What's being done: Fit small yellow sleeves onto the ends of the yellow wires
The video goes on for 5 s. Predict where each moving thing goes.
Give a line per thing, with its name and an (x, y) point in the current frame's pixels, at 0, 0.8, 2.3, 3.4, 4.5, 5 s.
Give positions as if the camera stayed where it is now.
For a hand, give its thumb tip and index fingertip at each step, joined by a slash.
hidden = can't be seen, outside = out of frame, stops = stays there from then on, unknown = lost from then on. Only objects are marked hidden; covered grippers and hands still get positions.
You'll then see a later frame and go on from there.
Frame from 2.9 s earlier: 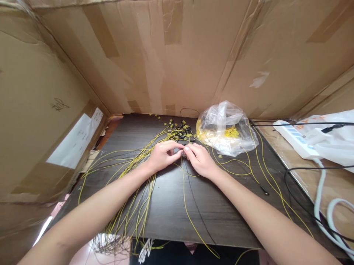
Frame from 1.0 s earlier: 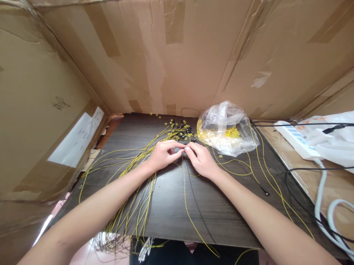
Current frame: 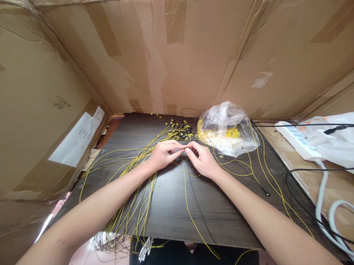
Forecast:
yellow and black wire with black tip: (186, 203) (187, 203) (186, 203) (187, 204) (194, 179) (336, 47)
left hand: (183, 150)/(187, 148) (183, 151)/(185, 147) (183, 150)/(186, 148) (184, 150)/(187, 150) (221, 138)/(218, 130) (221, 142)/(221, 152)
right hand: (186, 150)/(185, 153) (186, 149)/(186, 153) (186, 149)/(185, 154) (186, 149)/(186, 155) (234, 73)/(222, 78) unknown

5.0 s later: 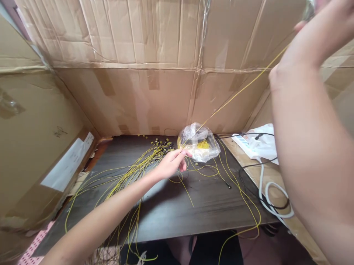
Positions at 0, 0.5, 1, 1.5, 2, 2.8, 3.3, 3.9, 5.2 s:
yellow and black wire with black tip: (232, 98) (263, 213) (250, 214) (245, 202) (236, 187) stops
yellow and black wire with black tip: (208, 175) (208, 175) (208, 175) (208, 175) (195, 171) (168, 205) (168, 211) (164, 217) (164, 219)
left hand: (188, 151)/(192, 158) outside outside (238, 235)/(223, 234) (166, 167)/(169, 163) (161, 159)/(163, 163) (154, 155)/(152, 166) (155, 157)/(153, 165) (167, 178)/(165, 176)

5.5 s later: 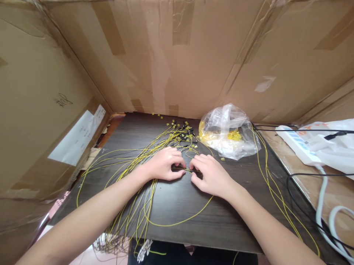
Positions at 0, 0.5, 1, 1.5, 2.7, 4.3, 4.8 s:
yellow and black wire with black tip: (179, 222) (178, 224) (178, 226) (179, 226) (181, 227) (226, 103) (235, 98)
left hand: (184, 172)/(184, 170) (183, 171)/(182, 171) (183, 169)/(181, 171) (184, 161)/(183, 162) (183, 158)/(183, 158) (155, 127)/(159, 129) (154, 133)/(156, 133)
right hand: (195, 172)/(193, 172) (193, 172)/(192, 173) (195, 163)/(193, 168) (196, 160)/(197, 168) (195, 162)/(191, 156) unknown

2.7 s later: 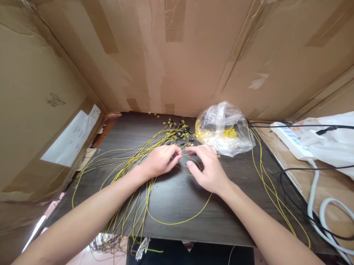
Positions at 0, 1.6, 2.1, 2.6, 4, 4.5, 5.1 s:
yellow and black wire with black tip: (177, 224) (220, 101) (229, 95) (241, 96) (204, 164) (205, 135) (192, 143)
left hand: (179, 156)/(179, 157) (151, 126)/(155, 128) (150, 132)/(152, 132) (162, 96)/(165, 95) (201, 133)/(206, 131) (174, 134)/(179, 134) (174, 138)/(176, 139)

